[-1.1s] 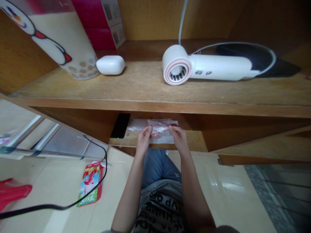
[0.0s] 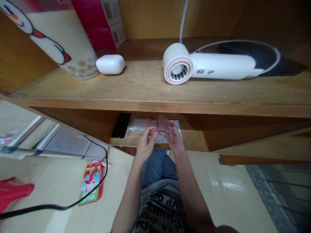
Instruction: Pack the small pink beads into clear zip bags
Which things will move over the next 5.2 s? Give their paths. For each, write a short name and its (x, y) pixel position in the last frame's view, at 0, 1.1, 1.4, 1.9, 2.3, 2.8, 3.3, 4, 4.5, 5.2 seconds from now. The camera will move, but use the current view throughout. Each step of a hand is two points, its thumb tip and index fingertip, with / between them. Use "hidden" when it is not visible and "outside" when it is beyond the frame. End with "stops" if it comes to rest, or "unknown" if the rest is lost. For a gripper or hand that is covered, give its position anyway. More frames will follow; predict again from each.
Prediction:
clear zip bag: (164, 125) (163, 125) (160, 123) (141, 121) stops
left hand: (157, 133)/(157, 130) (164, 131)/(164, 125) (158, 129)/(159, 124) (135, 122)/(133, 120) (135, 122)/(132, 121) (136, 125)/(133, 122) (138, 126)/(133, 121) (152, 125)/(147, 117) stops
right hand: (172, 125)/(169, 124) (168, 126)/(165, 128) (169, 125)/(164, 128) (172, 125)/(171, 129) (173, 125)/(172, 129) (173, 125)/(172, 129) (173, 126)/(172, 129) (176, 121)/(173, 125) (160, 112)/(159, 118) (153, 115)/(154, 119)

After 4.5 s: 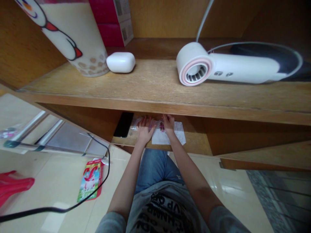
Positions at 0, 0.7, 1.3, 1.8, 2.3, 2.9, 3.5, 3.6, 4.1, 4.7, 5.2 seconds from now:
clear zip bag: hidden hidden hidden hidden hidden hidden (178, 119) (177, 120) (165, 124) (167, 128) (165, 128)
left hand: (155, 126)/(151, 118) (155, 126)/(151, 119) (155, 126)/(152, 119) (155, 126)/(152, 119) (155, 126)/(152, 120) (154, 125)/(151, 118) (154, 125)/(149, 117) (154, 125)/(148, 116) (152, 120)/(154, 118) (163, 128)/(161, 122) (166, 128)/(161, 122)
right hand: (164, 113)/(162, 118) (157, 115)/(158, 120) (157, 117)/(159, 122) (159, 121)/(158, 122) (157, 116)/(157, 121) (164, 113)/(166, 111) (164, 113)/(167, 109) (165, 114)/(168, 109) (174, 123)/(171, 122) (177, 129)/(172, 128) (171, 130)/(169, 131)

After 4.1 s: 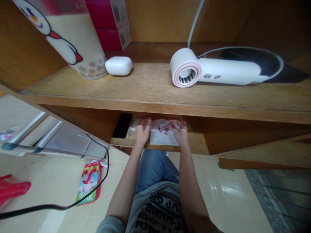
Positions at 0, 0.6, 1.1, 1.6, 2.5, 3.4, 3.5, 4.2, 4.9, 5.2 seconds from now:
clear zip bag: (163, 124) (164, 129) (162, 128) (162, 132) (164, 133) (166, 135) (166, 134) (163, 130) (162, 129) (163, 126)
left hand: (150, 120)/(152, 119) (161, 128)/(159, 123) (163, 129)/(159, 123) (165, 132)/(163, 133) (165, 132)/(166, 130) (160, 131)/(163, 133) (160, 133)/(160, 132) (156, 129)/(153, 128) (153, 128)/(154, 126) (152, 130)/(152, 125)
right hand: (171, 123)/(169, 122) (174, 129)/(169, 128) (168, 130)/(166, 131) (165, 131)/(164, 135) (166, 133)/(165, 135) (171, 133)/(170, 138) (172, 133)/(171, 137) (169, 130)/(166, 131) (171, 126)/(165, 123) (173, 125)/(166, 123)

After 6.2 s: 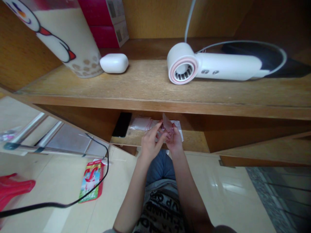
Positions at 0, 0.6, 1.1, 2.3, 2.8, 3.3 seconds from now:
clear zip bag: (167, 126) (165, 125) (162, 122) (140, 122) (141, 123) (142, 123)
left hand: (165, 135)/(162, 122) (163, 131)/(164, 125) (159, 128)/(160, 124) (141, 121)/(140, 116) (146, 124)/(143, 118) (146, 123)/(143, 118)
right hand: (172, 124)/(169, 124) (171, 124)/(168, 128) (173, 125)/(172, 129) (176, 125)/(175, 129) (177, 117)/(174, 122) (162, 112)/(166, 115)

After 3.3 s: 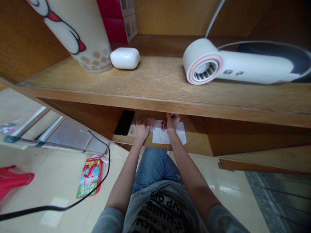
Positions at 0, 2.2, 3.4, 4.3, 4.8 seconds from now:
right hand: (166, 112)/(170, 116) (169, 113)/(168, 111) (167, 121)/(167, 119) (172, 106)/(172, 102) (164, 111)/(164, 109)

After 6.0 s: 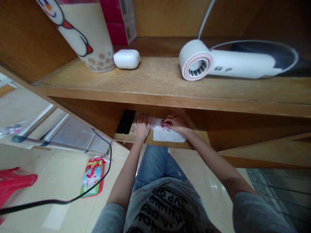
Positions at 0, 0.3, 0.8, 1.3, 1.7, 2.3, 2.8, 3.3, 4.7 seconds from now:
left hand: (150, 120)/(147, 115) (149, 120)/(148, 115) (142, 120)/(146, 116) stops
right hand: (164, 124)/(163, 124) (175, 117)/(174, 118) (187, 117)/(185, 119) stops

